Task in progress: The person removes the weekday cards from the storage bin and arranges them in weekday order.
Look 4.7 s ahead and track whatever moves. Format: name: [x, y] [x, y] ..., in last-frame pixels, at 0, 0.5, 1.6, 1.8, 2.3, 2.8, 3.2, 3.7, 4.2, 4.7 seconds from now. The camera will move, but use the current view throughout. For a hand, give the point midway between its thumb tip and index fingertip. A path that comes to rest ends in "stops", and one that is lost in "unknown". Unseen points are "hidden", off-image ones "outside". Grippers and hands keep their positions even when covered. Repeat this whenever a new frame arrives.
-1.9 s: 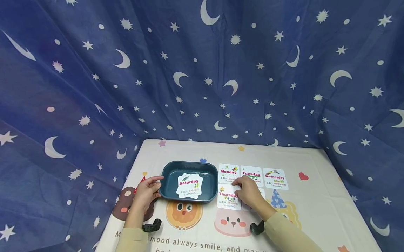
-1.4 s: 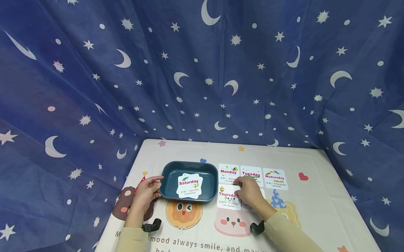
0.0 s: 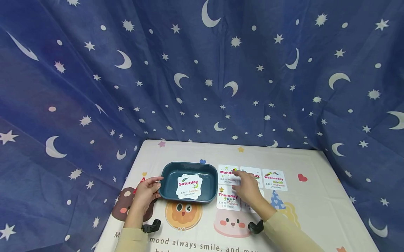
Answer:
right hand: [232, 180] [226, 175] [202, 177] [198, 178] [192, 180] [190, 182] [188, 183] [188, 184] [189, 183] [191, 179]

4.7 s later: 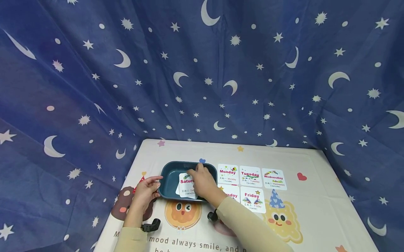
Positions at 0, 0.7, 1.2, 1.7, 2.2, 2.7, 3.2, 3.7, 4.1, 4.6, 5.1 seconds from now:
Saturday card: [189, 184] [191, 184] [193, 182] [199, 180] [212, 180] [226, 180] [242, 186] [256, 190] [265, 192] [272, 196] [279, 200]
right hand: [191, 178] [195, 176] [196, 173] [203, 172] [216, 171] [230, 172] [245, 176] [258, 181] [266, 183] [274, 186] [280, 190]

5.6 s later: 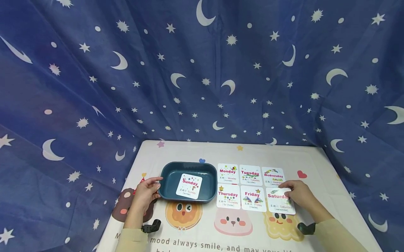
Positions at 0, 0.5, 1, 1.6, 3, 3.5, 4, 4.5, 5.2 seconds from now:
right hand: [282, 191] [282, 192] [282, 193] [283, 192] [253, 179] [237, 176] [220, 178] [206, 178] [193, 179]

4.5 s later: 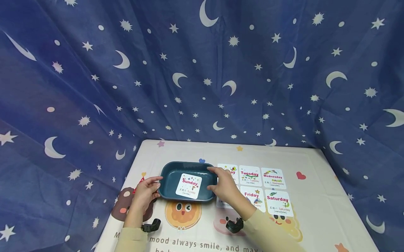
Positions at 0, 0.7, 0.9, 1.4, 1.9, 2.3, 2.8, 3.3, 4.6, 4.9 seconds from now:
Sunday card: [189, 186] [189, 186] [189, 186] [188, 186] [188, 186] [188, 185] [188, 185] [188, 185] [191, 182] [195, 181]
right hand: [207, 178] [193, 178] [191, 179] [189, 181] [189, 182] [190, 183] [190, 183] [191, 180] [196, 172] [201, 171]

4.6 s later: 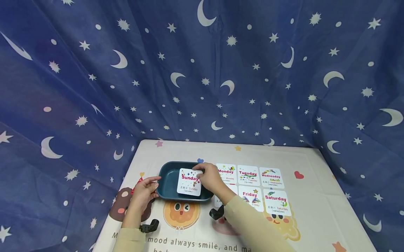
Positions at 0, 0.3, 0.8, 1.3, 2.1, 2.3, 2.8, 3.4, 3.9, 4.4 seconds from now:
Sunday card: [189, 182] [194, 181] [202, 181] [211, 184] [224, 199] [225, 202] [227, 212] [226, 221] [227, 225] [225, 225]
right hand: [195, 172] [199, 171] [208, 171] [216, 175] [228, 188] [229, 191] [231, 202] [231, 211] [232, 215] [229, 215]

